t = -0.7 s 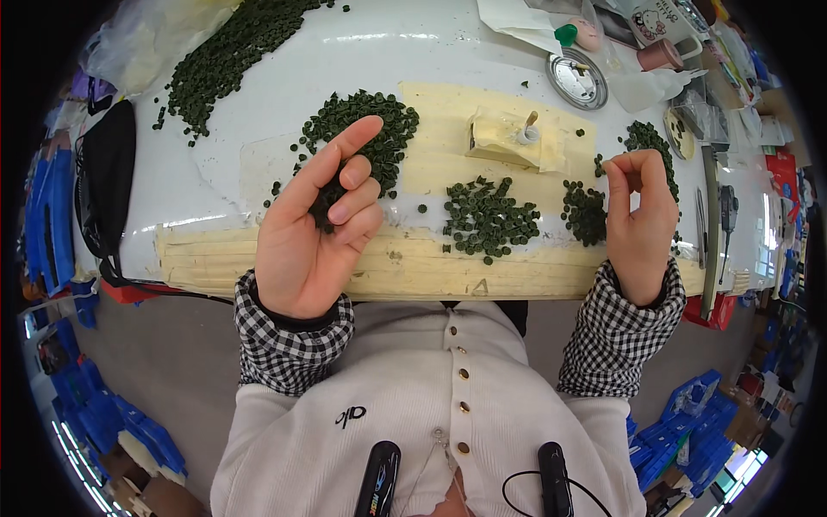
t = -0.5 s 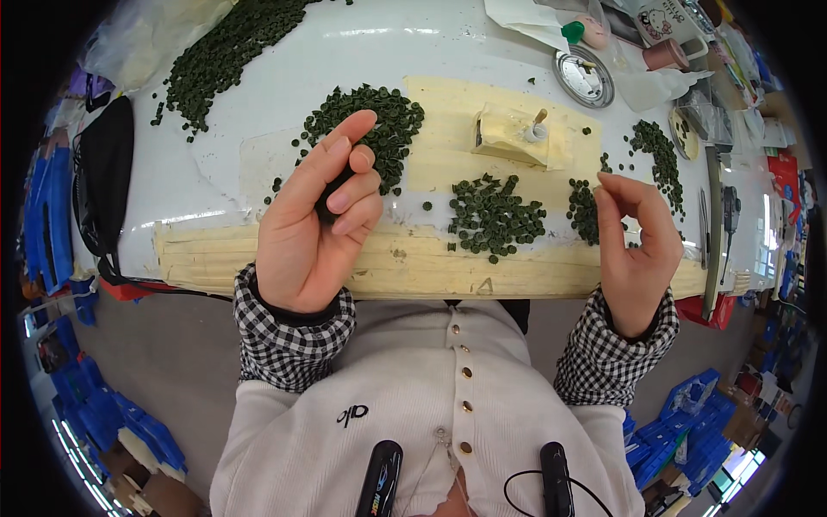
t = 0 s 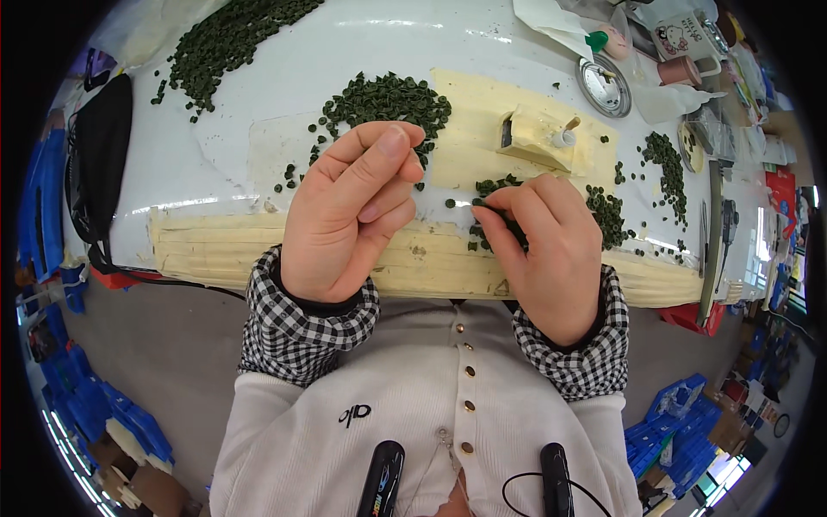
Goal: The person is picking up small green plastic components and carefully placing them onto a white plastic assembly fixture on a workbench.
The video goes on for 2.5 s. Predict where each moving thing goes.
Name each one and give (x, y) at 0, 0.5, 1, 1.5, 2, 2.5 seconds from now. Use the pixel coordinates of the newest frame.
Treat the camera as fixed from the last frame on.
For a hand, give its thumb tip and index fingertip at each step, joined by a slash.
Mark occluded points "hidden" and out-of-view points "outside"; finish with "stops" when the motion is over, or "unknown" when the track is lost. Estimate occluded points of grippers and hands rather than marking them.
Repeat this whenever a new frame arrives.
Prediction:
left hand: (378, 136)/(416, 131) (386, 140)/(425, 131) (456, 179)/(487, 196) (416, 158)/(398, 151) (405, 149)/(386, 146) (350, 132)/(356, 102)
right hand: (490, 216)/(505, 207) (524, 211)/(520, 207) (540, 216)/(548, 197) (530, 221)/(547, 204) (532, 239)/(549, 226) (536, 240)/(552, 226)

